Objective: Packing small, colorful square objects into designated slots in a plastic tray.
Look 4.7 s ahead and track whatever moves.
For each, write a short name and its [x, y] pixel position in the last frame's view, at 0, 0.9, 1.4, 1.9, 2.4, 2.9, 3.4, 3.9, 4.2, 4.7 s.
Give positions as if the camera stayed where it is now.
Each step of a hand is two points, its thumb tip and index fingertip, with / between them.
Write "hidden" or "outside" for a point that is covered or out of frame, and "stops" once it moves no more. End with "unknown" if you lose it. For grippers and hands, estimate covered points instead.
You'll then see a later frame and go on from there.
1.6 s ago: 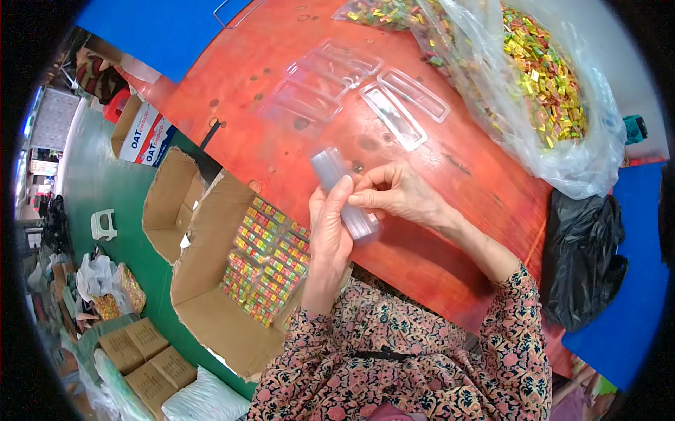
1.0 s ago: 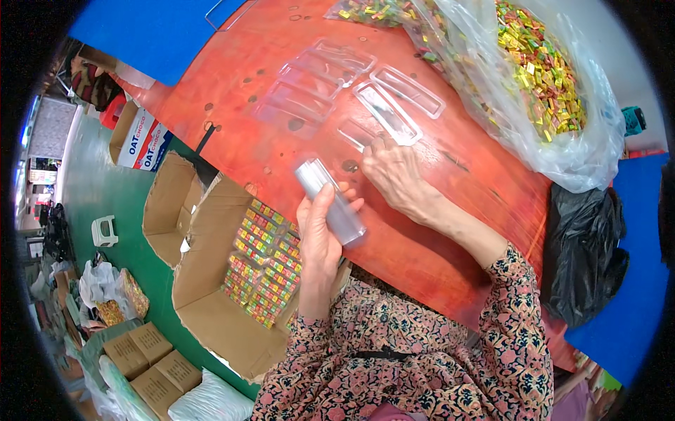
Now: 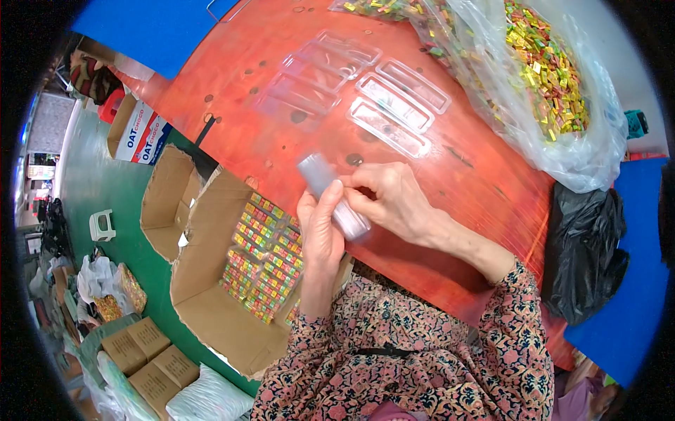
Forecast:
stack of clear plastic trays: [333, 197] [325, 208] [319, 210] [302, 216] [317, 204] [321, 201] [319, 201] [328, 202] [358, 206] [457, 230]
clear plastic tray: hidden hidden [327, 188] [332, 168] [350, 155] stops
left hand: [331, 179]/[330, 174] [321, 194]/[324, 177] [311, 194]/[316, 182] [298, 199]/[294, 185] [319, 188]/[310, 172] [322, 182]/[315, 169] [315, 181]/[312, 171] [327, 182]/[319, 171] [361, 189]/[353, 172] [466, 214]/[456, 195]
right hand: [352, 190]/[360, 193] [338, 209]/[337, 214] [349, 192]/[349, 198] [349, 194]/[355, 190] [357, 190]/[360, 145] [365, 180]/[368, 136] [396, 124]/[406, 93] [383, 148]/[394, 111] [388, 228]/[388, 201] [474, 239]/[465, 238]

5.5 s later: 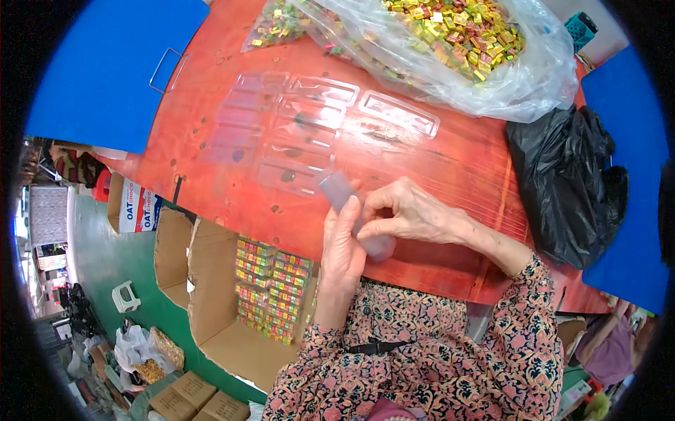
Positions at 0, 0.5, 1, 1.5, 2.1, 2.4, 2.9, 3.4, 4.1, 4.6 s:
stack of clear plastic trays: [355, 216] [351, 220] [348, 225] [352, 223] [358, 230] [357, 235] [337, 245] [347, 246] [322, 253] [343, 241]
clear plastic tray: hidden [354, 197] [384, 138] [390, 139] stops
clear plastic tray: hidden hidden hidden [362, 207] [381, 165] stops
left hand: [347, 195]/[351, 183] [338, 201]/[347, 190] [336, 205]/[346, 195] [335, 204]/[344, 193] [338, 212]/[345, 199] [332, 219]/[344, 206] [312, 232]/[325, 218] [326, 236]/[336, 217] [309, 243]/[306, 221] [340, 229]/[335, 208]
right hand: [367, 235]/[375, 224] [369, 213]/[377, 220] [394, 169]/[401, 168] [365, 217]/[370, 215] [349, 237]/[353, 228] [352, 234]/[360, 240] [369, 213]/[373, 212] [347, 255]/[352, 258] [372, 232]/[373, 208] [379, 232]/[372, 203]

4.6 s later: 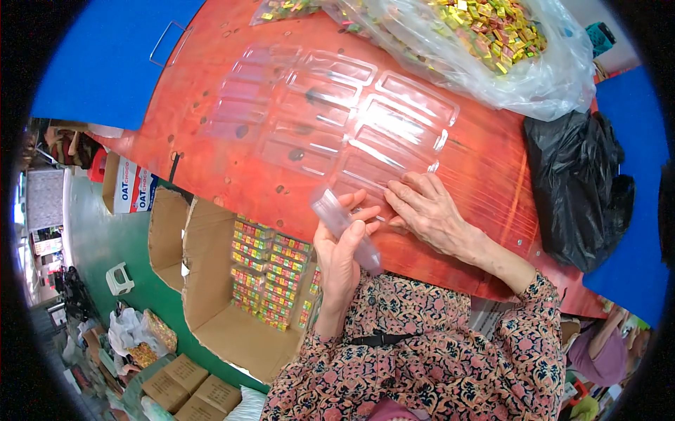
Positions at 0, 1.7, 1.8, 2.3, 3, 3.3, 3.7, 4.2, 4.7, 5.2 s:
stack of clear plastic trays: [346, 230] [508, 170] stops
clear plastic tray: [368, 200] [384, 205] stops
handful of colorful wrapped squares: hidden hidden hidden hidden hidden hidden outside outside outside [386, 120]
left hand: [360, 220]/[351, 196] [559, 23]/[540, 6] [514, 4]/outside outside outside outside outside outside outside [353, 93]/[378, 75]
right hand: [396, 224]/[391, 192] [549, 33]/[558, 13] [521, 24]/[537, 9] outside outside outside outside outside [523, 23]/[512, 12] [425, 106]/[412, 103]

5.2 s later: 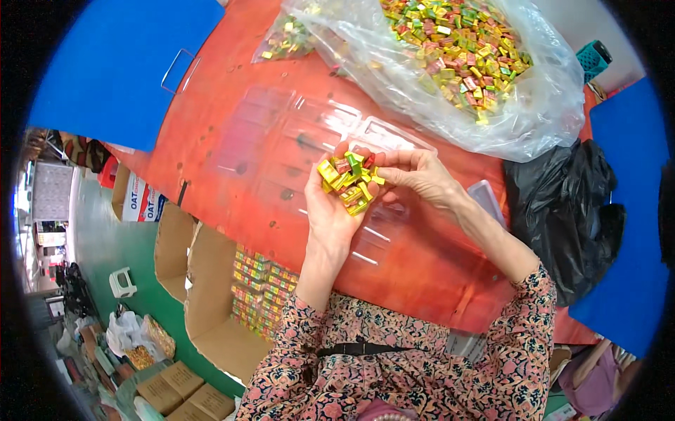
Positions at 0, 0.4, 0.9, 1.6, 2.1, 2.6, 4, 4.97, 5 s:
handful of colorful wrapped squares: [349, 181] [314, 196] [306, 195] [321, 189] [335, 190] [335, 187] [329, 185] [345, 192] [345, 191]
yellow wrapped square: [377, 175] [388, 168] [392, 139] [383, 129] stops
red wrapped square: hidden hidden hidden hidden [377, 174] [396, 139] hidden [396, 132] [396, 132]
left hand: [323, 157]/[344, 141] [294, 178]/[307, 166] [286, 177]/[300, 167] [303, 168]/[324, 158] [317, 170]/[337, 160] [318, 167]/[336, 158] [312, 164]/[339, 152] [328, 170]/[358, 161] [328, 170]/[357, 161]
right hand: [381, 171]/[374, 164] [375, 168]/[373, 164] [384, 131]/[378, 126] [336, 166]/[336, 168] [368, 162]/[363, 160] [394, 131]/[385, 122] [380, 144]/[369, 130] [406, 135]/[408, 134] [405, 135]/[408, 134]

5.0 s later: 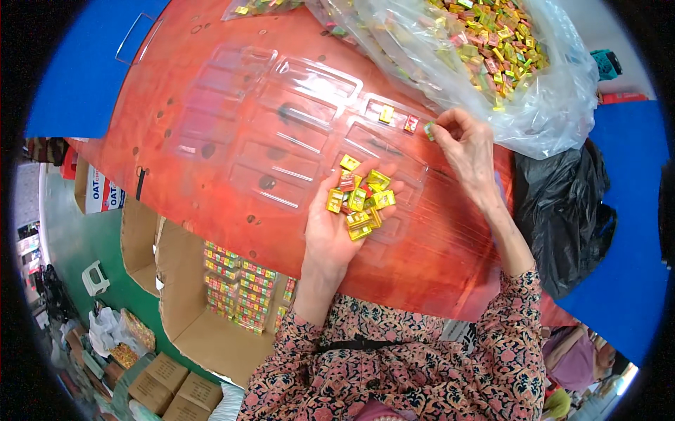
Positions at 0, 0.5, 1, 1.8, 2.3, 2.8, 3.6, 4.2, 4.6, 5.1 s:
handful of colorful wrapped squares: [360, 202] [344, 197] [351, 183] [370, 164] [376, 161] [371, 170] [334, 204] [339, 211] stops
green wrapped square: [430, 131] [416, 122] [399, 113] stops
red wrapped square: hidden hidden hidden hidden hidden hidden [453, 40] [434, 115] [424, 112] [413, 108]
left hand: [334, 171]/[376, 159] [317, 167]/[356, 152] [324, 152]/[360, 138] [344, 130]/[376, 121] [345, 125]/[380, 115] [337, 134]/[373, 123] [304, 171]/[335, 157] [309, 179]/[342, 166] stops
right hand: [439, 127]/[441, 125] [426, 121]/[428, 118] [466, 100]/[461, 88] outside outside outside [464, 39]/[457, 31] [445, 119]/[438, 109] [439, 119]/[434, 111] [436, 114]/[426, 106]

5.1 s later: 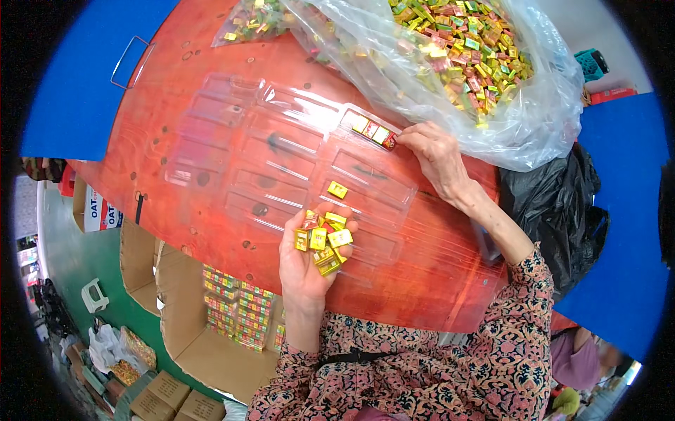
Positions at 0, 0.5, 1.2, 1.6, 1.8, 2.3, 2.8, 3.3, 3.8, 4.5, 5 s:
handful of colorful wrapped squares: [324, 241] [324, 240] [338, 256] [348, 263] [351, 263] [337, 253] [339, 254] [337, 251] [339, 260] [344, 252] [331, 249]
red wrapped square: [390, 141] [384, 148] [373, 159] [373, 159] [373, 159] [373, 159] [373, 159] [373, 159] [373, 159] hidden hidden
yellow wrapped square: hidden hidden hidden hidden hidden [391, 161] [386, 159] [373, 165] [373, 166] [373, 166] hidden
red wrapped square: hidden hidden hidden hidden hidden [341, 237] [342, 237] [339, 231] [343, 235] [350, 172] [329, 127]
left hand: [297, 213]/[327, 203] [294, 212]/[328, 199] [311, 223]/[351, 215] [320, 224]/[356, 220] [326, 227]/[362, 224] [320, 229]/[345, 214] [322, 229]/[348, 213] [318, 225]/[348, 207] [321, 230]/[346, 221] [325, 226]/[357, 213] [311, 223]/[343, 209]
right hand: [413, 145]/[403, 139] [410, 156]/[388, 138] [359, 211]/[350, 200] [338, 236]/[335, 232] [341, 236]/[338, 231] [403, 150]/[400, 147] [399, 150]/[404, 146] [389, 167]/[387, 160] [348, 245]/[337, 224] [358, 170]/[358, 166] [336, 121]/[336, 117]

